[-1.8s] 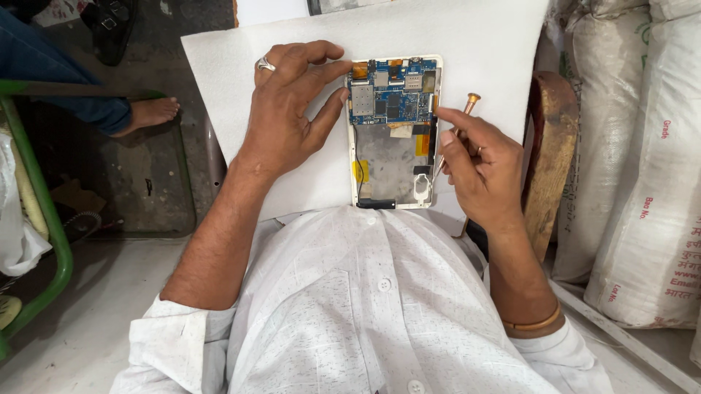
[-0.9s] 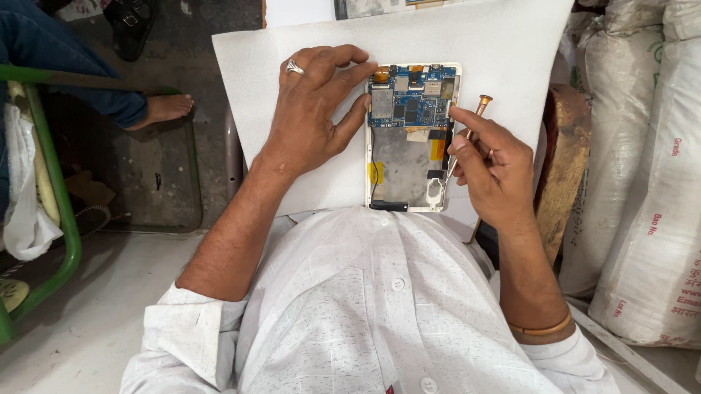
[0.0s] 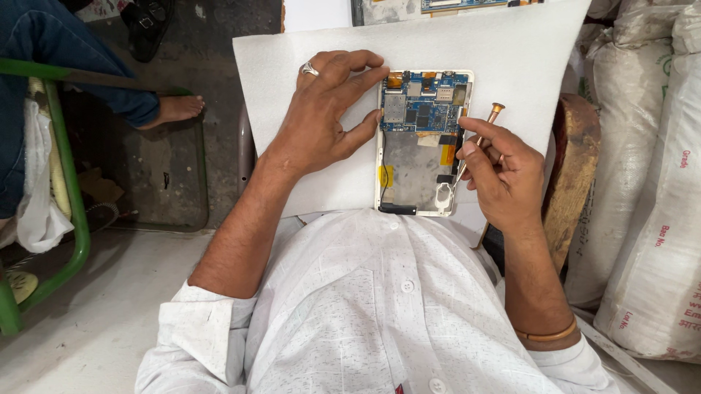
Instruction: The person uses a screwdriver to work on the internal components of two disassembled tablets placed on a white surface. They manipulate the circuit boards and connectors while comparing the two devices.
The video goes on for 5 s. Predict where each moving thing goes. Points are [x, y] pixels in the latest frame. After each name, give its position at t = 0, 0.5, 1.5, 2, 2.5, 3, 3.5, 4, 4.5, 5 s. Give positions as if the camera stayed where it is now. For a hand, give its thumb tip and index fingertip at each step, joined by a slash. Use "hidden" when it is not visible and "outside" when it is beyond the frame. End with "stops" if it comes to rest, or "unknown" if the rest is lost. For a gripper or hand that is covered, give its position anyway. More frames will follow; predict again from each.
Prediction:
left hand: [382, 113]/[390, 67] [388, 119]/[393, 67] [392, 142]/[384, 77] [373, 101]/[372, 62] [381, 92]/[378, 85] [375, 92]/[378, 81] [380, 98]/[384, 76] [380, 92]/[382, 78] [377, 109]/[380, 95] [384, 115]/[388, 86]

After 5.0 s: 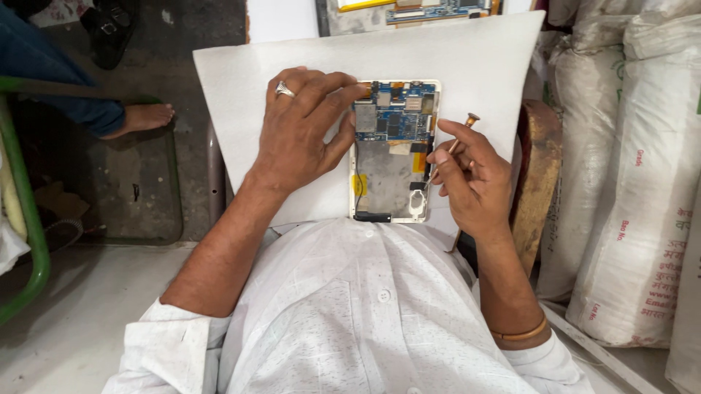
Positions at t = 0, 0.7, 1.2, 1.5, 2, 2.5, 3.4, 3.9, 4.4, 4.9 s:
left hand: [356, 122]/[358, 94] [383, 150]/[366, 84] [383, 153]/[385, 84] [380, 152]/[382, 80] [369, 156]/[380, 86] [372, 154]/[379, 88] [370, 155]/[379, 90] [374, 154]/[373, 82] [348, 151]/[340, 122] [350, 162]/[345, 124]

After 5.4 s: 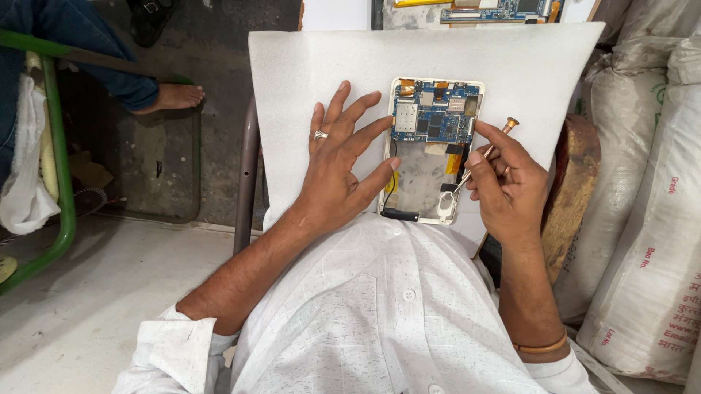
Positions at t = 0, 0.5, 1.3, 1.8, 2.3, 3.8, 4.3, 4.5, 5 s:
left hand: [394, 165]/[394, 124] [397, 167]/[393, 129] [397, 167]/[392, 127] [399, 167]/[391, 124] [398, 168]/[391, 123] [390, 165]/[388, 130] [394, 167]/[389, 139] [397, 162]/[386, 131] [410, 151]/[398, 82]

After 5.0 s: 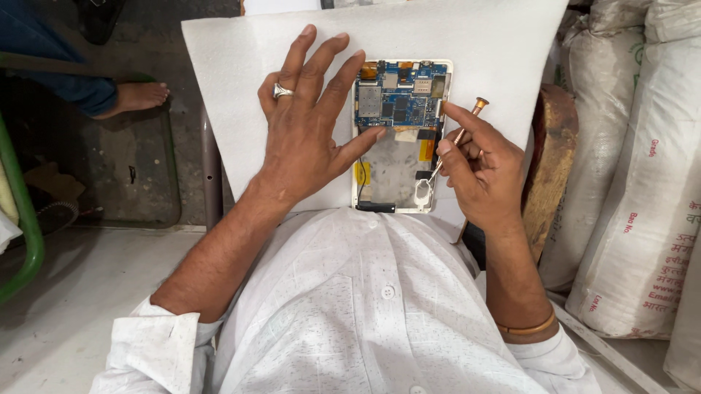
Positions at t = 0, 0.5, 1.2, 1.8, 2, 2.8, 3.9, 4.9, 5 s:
copper precision screwdriver: [457, 138] [455, 138] [454, 143] [475, 130] [475, 127] outside [671, 24] [596, 81] [594, 87]
black opened tablet with battery: outside outside outside outside outside outside [565, 104] [515, 125] [514, 126]
left hand: [381, 136]/[360, 64] [387, 133]/[370, 72] [387, 138]/[379, 82] outside outside outside outside [410, 221]/[450, 147] [411, 220]/[453, 160]
right hand: [444, 143]/[448, 107] [440, 144]/[445, 108] [439, 147]/[445, 110] [464, 139]/[456, 114] [461, 136]/[454, 111] outside [694, 34]/[652, 39] [582, 62]/[599, 32] [583, 66]/[599, 37]

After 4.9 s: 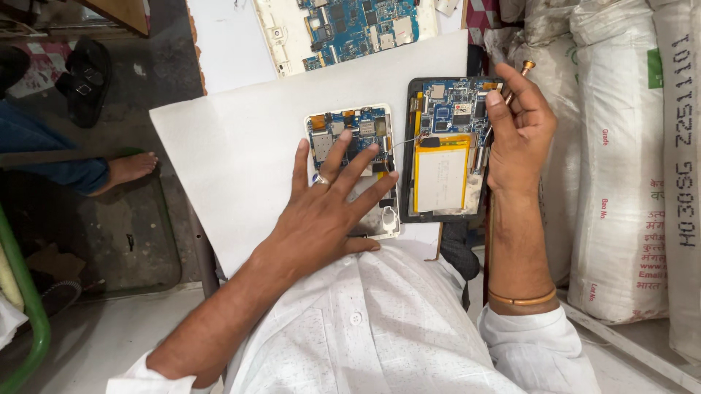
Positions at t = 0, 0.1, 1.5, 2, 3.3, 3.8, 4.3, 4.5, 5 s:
copper precision screwdriver: [507, 101] [508, 105] [462, 85] [474, 90] [437, 82] [483, 127] [492, 151] [453, 204] [417, 195]
white opened tablet: [353, 173] [353, 173] [353, 173] [353, 173] [296, 166] [288, 169] stops
blue circuit board: [348, 137] [348, 137] [348, 137] [348, 137] [288, 129] [280, 133] stops
black opened tablet with battery: [450, 149] [451, 149] [403, 149] [422, 149] [383, 145] [381, 157] stops
white foam sheet: [321, 160] [321, 160] [318, 149] [312, 154] [312, 154] [311, 147] [308, 156] stops
left hand: [375, 253]/[395, 180] [377, 252]/[401, 191] [220, 175]/[175, 140] [323, 232]/[308, 161] [329, 241]/[315, 169] [216, 191]/[170, 162] [226, 201]/[169, 175] [291, 236]/[275, 191] [310, 253]/[300, 194]
right hand: [489, 88]/[498, 59] [492, 90]/[502, 62] [437, 94]/[448, 64] [454, 86]/[464, 57] [414, 83]/[424, 55] [459, 129]/[476, 102] [460, 158]/[470, 138] [424, 190]/[433, 169] [377, 217]/[396, 179]

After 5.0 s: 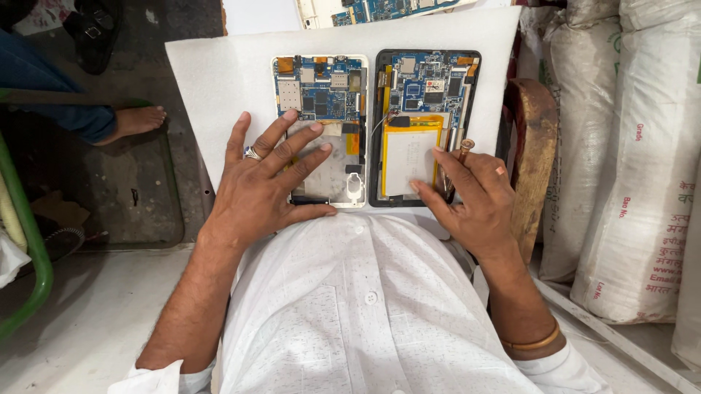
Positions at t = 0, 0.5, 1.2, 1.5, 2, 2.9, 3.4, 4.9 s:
copper precision screwdriver: [456, 172] [462, 179] [454, 173] [453, 170] [468, 170] [532, 95] [532, 94] [511, 59]
left hand: [334, 221]/[330, 159] [382, 197]/[376, 164] [387, 210]/[382, 160] [387, 205]/[380, 158] [386, 206]/[380, 157] [387, 206]/[381, 157] [376, 210]/[375, 144] [402, 159]/[383, 86]
right hand: [408, 191]/[436, 151] [418, 203]/[443, 164] [412, 194]/[429, 171] [410, 193]/[428, 168] [470, 176]/[453, 161] [531, 97]/[598, 68] [527, 100]/[586, 70] [493, 69]/[569, 35]

